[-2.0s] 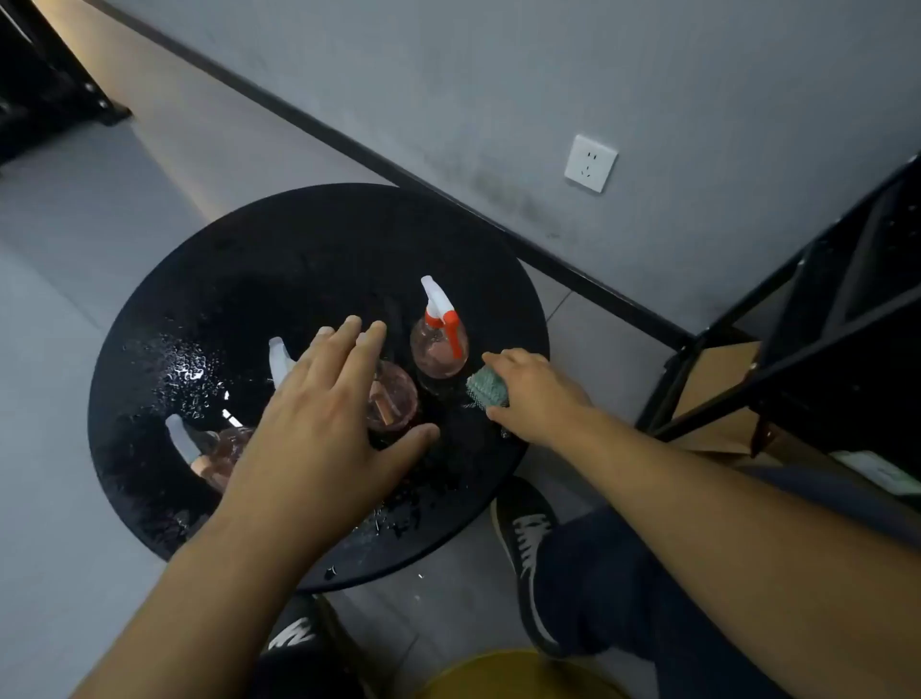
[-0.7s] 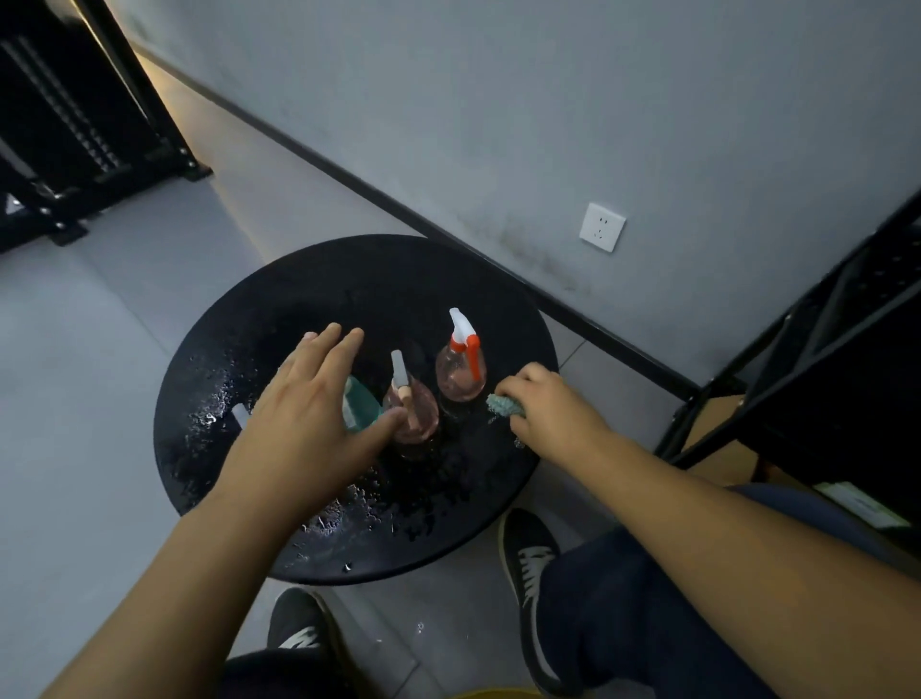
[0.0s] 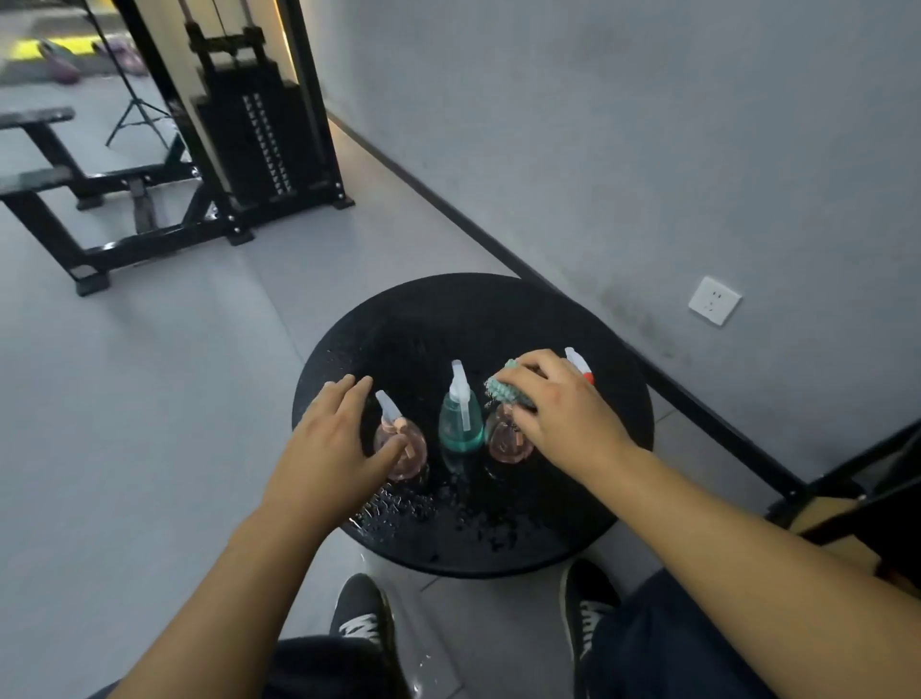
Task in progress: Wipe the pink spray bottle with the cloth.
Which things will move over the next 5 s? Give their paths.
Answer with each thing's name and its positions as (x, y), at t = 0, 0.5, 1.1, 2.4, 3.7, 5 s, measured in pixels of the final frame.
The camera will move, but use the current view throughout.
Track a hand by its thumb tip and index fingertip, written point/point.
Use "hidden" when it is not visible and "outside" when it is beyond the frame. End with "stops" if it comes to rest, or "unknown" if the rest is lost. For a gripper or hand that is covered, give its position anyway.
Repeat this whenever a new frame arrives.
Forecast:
pink spray bottle with grey and peach trigger: (399, 444) (396, 438) (400, 441) (395, 340) (409, 324) (416, 310)
teal textured cloth: (507, 386) (451, 363) (464, 356) (439, 333) (439, 312) (455, 306)
left hand: (402, 433)/(365, 374) (398, 456)/(384, 430) (399, 433)/(392, 404) (344, 305)/(370, 315) (360, 294)/(383, 308) (365, 285)/(391, 297)
right hand: (514, 408)/(500, 379) (461, 381)/(446, 353) (470, 370)/(457, 343) (441, 346)/(429, 309) (437, 323)/(428, 305) (456, 318)/(445, 296)

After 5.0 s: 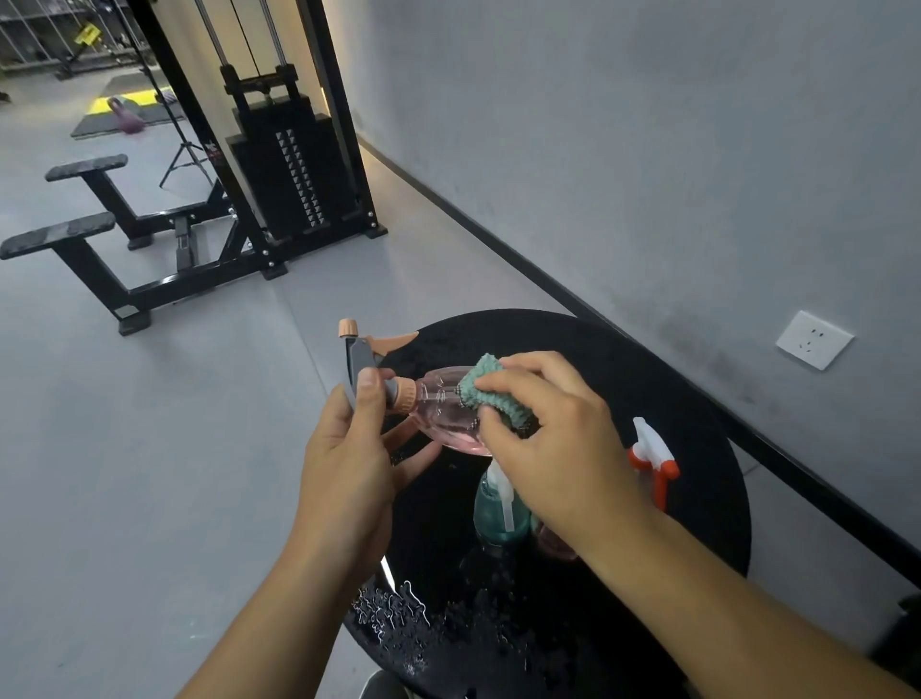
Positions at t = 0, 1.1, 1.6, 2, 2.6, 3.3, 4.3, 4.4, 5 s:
pink spray bottle with grey and peach trigger: (440, 405) (451, 396) (455, 403) (461, 411) (468, 406) (457, 394) (456, 397) (459, 400) (467, 405)
teal textured cloth: (494, 392) (519, 377) (490, 385) (481, 387) (513, 384) (525, 374) (518, 380) (501, 379) (513, 383)
left hand: (373, 370)/(408, 382) (372, 365)/(410, 371) (384, 368)/(420, 372) (398, 374)/(431, 377) (400, 375)/(429, 380) (390, 360)/(406, 370) (403, 374)/(395, 361) (409, 373)/(400, 361) (423, 377)/(411, 365)
right hand: (494, 409)/(480, 379) (520, 388)/(502, 357) (497, 406)/(477, 376) (490, 409)/(468, 380) (513, 391)/(494, 360) (521, 384)/(510, 357) (519, 395)/(504, 360) (511, 397)/(492, 360) (515, 391)/(499, 358)

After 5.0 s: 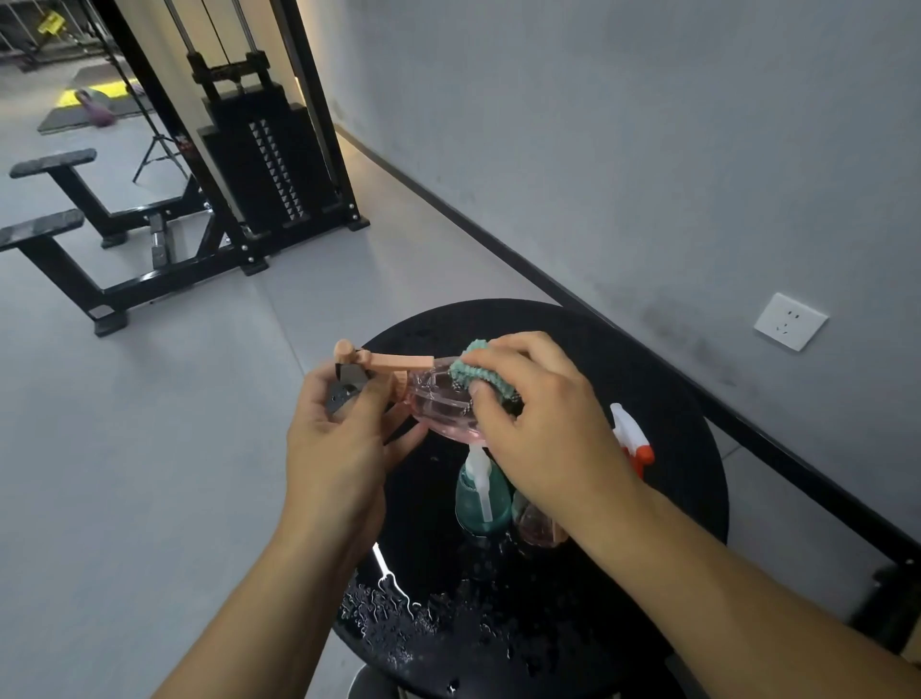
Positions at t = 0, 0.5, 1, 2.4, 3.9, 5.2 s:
pink spray bottle with grey and peach trigger: (436, 396) (441, 406) (436, 398) (442, 397) (442, 388) (442, 367)
teal textured cloth: (481, 373) (461, 380) (488, 378) (487, 373) (491, 369) (508, 363)
left hand: (389, 369)/(377, 358) (397, 370)/(384, 360) (382, 368)/(370, 358) (386, 367)/(373, 359) (381, 366)/(368, 349) (370, 354)/(357, 319)
right hand: (483, 381)/(467, 348) (466, 394)/(448, 364) (490, 385)/(472, 357) (489, 384)/(469, 355) (493, 384)/(474, 352) (506, 385)/(494, 345)

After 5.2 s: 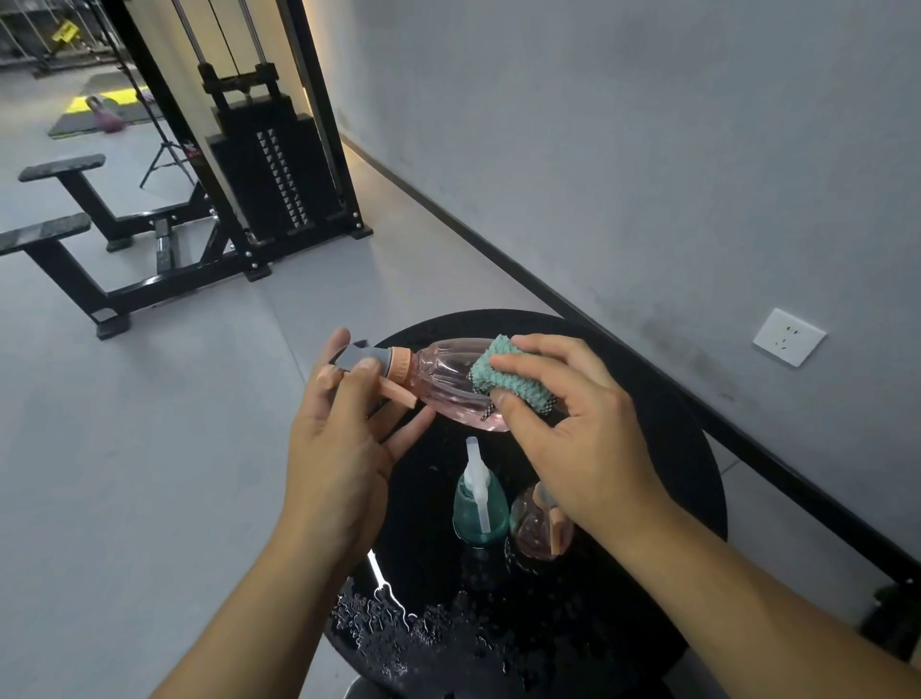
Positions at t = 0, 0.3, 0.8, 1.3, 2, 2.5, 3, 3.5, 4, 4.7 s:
pink spray bottle with grey and peach trigger: (443, 378) (442, 379) (443, 387) (451, 399) (458, 404) (453, 398) (450, 385) (448, 387) (449, 390) (459, 406)
teal textured cloth: (508, 375) (506, 376) (508, 376) (484, 383) (494, 389) (484, 385) (528, 372) (510, 371) (508, 374) (482, 381)
left hand: (372, 363)/(360, 328) (362, 367)/(358, 338) (374, 377)/(368, 343) (388, 389)/(388, 359) (395, 398)/(401, 361) (380, 389)/(391, 353) (364, 381)/(370, 347) (367, 382)/(373, 347) (363, 382)/(375, 345) (388, 386)/(404, 352)
right hand: (506, 397)/(495, 357) (504, 397)/(496, 358) (502, 392)/(496, 354) (483, 398)/(472, 360) (490, 396)/(479, 362) (487, 402)/(468, 367) (525, 379)/(512, 347) (507, 381)/(495, 349) (510, 382)/(493, 351) (491, 393)/(466, 364)

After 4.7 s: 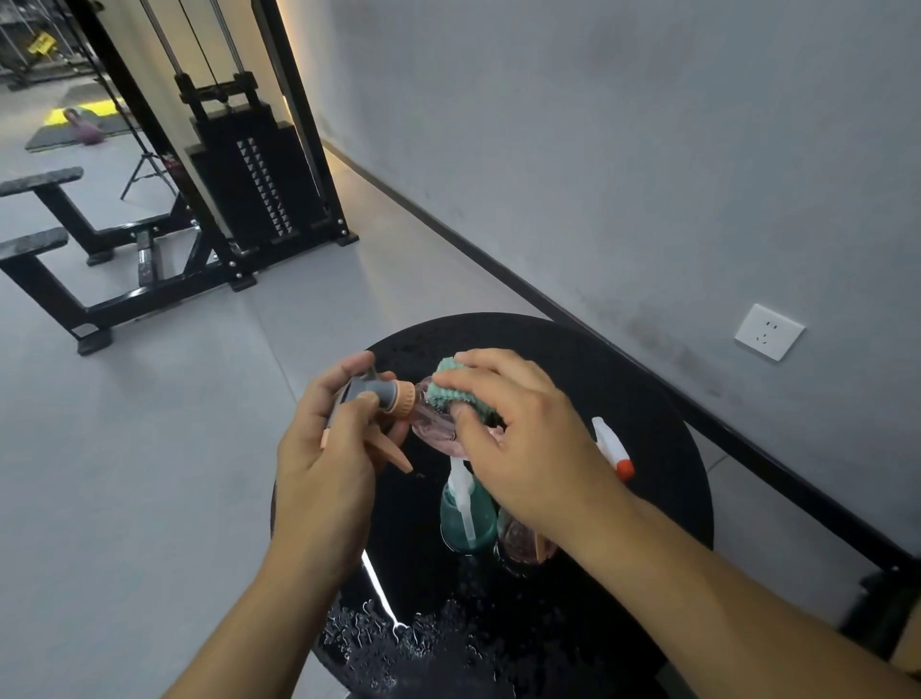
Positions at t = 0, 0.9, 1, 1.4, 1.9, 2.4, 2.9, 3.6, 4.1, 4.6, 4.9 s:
pink spray bottle with grey and peach trigger: (435, 415) (425, 402) (420, 400) (398, 409) (400, 405) (405, 414) (405, 421) (402, 411) (396, 413) (387, 408) (392, 413)
teal textured cloth: (456, 389) (494, 379) (489, 378) (463, 400) (471, 397) (439, 393) (427, 409) (440, 410) (438, 405) (449, 406) (441, 408)
left hand: (362, 397)/(376, 363) (339, 369)/(349, 364) (349, 369)/(361, 373) (337, 363)/(351, 378) (344, 366)/(352, 379) (370, 389)/(361, 393) (378, 392)/(370, 405) (365, 383)/(356, 395) (360, 385)/(350, 392) (337, 379)/(327, 389) (344, 383)/(335, 393)
right hand: (465, 401)/(440, 372) (491, 389)/(475, 358) (486, 390)/(473, 357) (461, 417)/(444, 382) (466, 415)/(454, 379) (442, 423)/(434, 387) (436, 440)/(418, 408) (448, 440)/(430, 410) (451, 437)/(430, 405) stops

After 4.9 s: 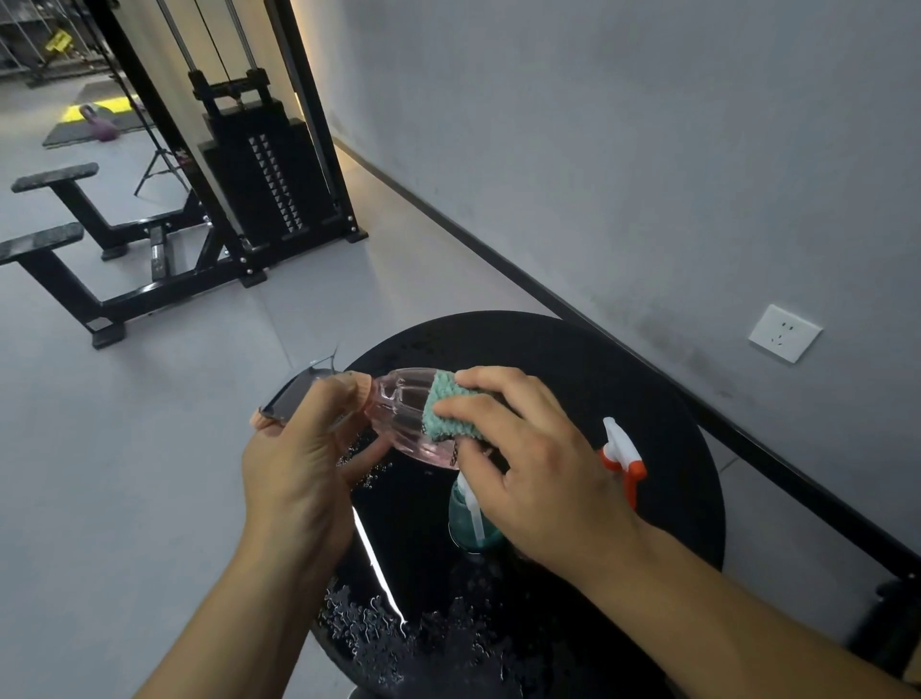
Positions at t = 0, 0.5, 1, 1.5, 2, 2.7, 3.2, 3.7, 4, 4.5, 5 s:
pink spray bottle with grey and peach trigger: (404, 411) (396, 404) (399, 404) (404, 406) (419, 399) (427, 399) (424, 395) (427, 399) (432, 403) (431, 403) (439, 399)
teal textured cloth: (453, 406) (455, 412) (464, 410) (467, 418) (474, 402) (476, 397) (475, 396) (468, 398) (471, 395) (479, 395) (499, 386)
left hand: (357, 380)/(348, 389) (341, 362)/(337, 378) (360, 375)/(358, 388) (344, 360)/(376, 380) (362, 370)/(377, 378) (380, 375)/(378, 371) (371, 375)/(382, 372) (372, 380)/(385, 379) stops
right hand: (469, 435)/(447, 402) (462, 440)/(442, 405) (468, 435)/(451, 401) (472, 444)/(455, 408) (484, 431)/(465, 396) (489, 421)/(467, 386) (487, 424)/(467, 385) (484, 423)/(460, 387) (488, 418)/(464, 381) (489, 413)/(466, 382) (505, 398)/(484, 369)

